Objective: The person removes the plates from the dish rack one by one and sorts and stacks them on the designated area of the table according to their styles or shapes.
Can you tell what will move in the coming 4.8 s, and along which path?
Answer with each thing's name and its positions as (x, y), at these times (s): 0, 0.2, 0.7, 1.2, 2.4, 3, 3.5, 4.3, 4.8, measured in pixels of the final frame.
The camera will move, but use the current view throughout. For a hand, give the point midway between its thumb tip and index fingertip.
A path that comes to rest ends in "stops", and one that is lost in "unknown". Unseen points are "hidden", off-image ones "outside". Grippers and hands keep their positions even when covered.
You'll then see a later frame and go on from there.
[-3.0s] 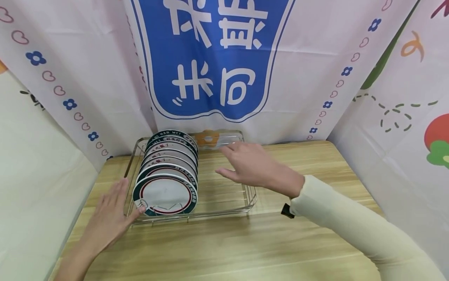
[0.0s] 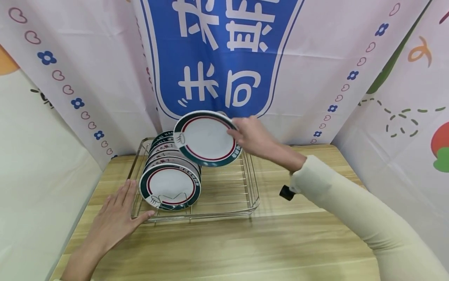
white plate with green and red rim: (208, 138) (221, 125) (256, 114) (280, 122) (272, 158) (268, 162) stops
right hand: (220, 131) (233, 120) (269, 113) (290, 122) (281, 158) (279, 167) (278, 170) (280, 170) (285, 156)

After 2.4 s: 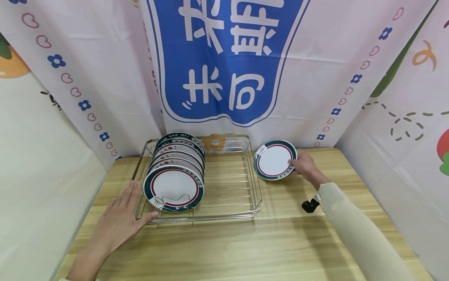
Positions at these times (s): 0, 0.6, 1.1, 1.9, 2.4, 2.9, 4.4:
right hand: (284, 160) (282, 169) (281, 173) (284, 173) (288, 159) (253, 148) (176, 174)

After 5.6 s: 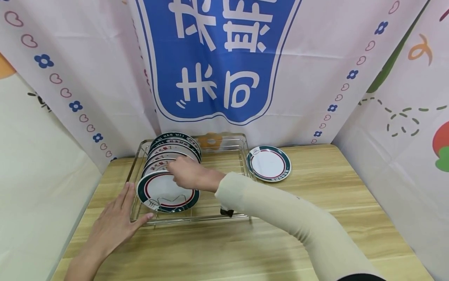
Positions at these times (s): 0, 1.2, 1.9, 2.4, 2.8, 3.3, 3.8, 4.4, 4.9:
white plate with green and red rim: (168, 190) (171, 190) (175, 180) (180, 168) (189, 154) (212, 130) (249, 117) (274, 132) (279, 144)
right hand: (167, 177) (170, 178) (178, 169) (187, 160) (198, 145) (219, 120) (256, 112) (281, 128) (285, 143)

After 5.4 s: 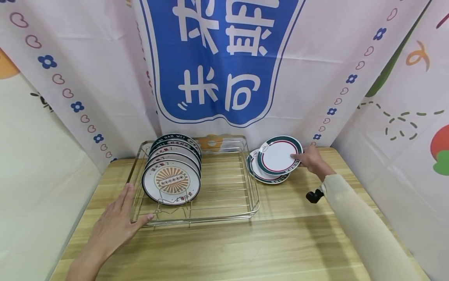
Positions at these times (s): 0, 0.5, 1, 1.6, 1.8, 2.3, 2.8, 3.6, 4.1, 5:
white plate with green and red rim: (280, 155) (281, 161) (279, 162) (274, 163) (272, 163) stops
right hand: (286, 156) (288, 163) (287, 166) (283, 170) (281, 170) (277, 172) (280, 168) (244, 154) (212, 154) (176, 165)

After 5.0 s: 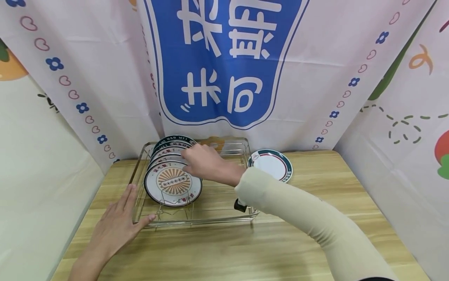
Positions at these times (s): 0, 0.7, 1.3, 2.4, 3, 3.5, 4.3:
white plate with orange sunburst: (173, 183) (173, 184) (171, 186) (172, 180) (183, 163) (213, 142) (288, 121)
right hand: (178, 166) (176, 170) (173, 177) (174, 173) (190, 158) (217, 136) (291, 117)

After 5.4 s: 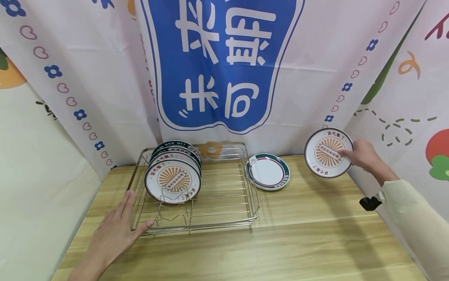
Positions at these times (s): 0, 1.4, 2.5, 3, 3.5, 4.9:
white plate with orange sunburst: (328, 153) (326, 172) (323, 174) stops
right hand: (335, 154) (332, 178) (330, 185) (336, 182) (320, 168) (216, 154)

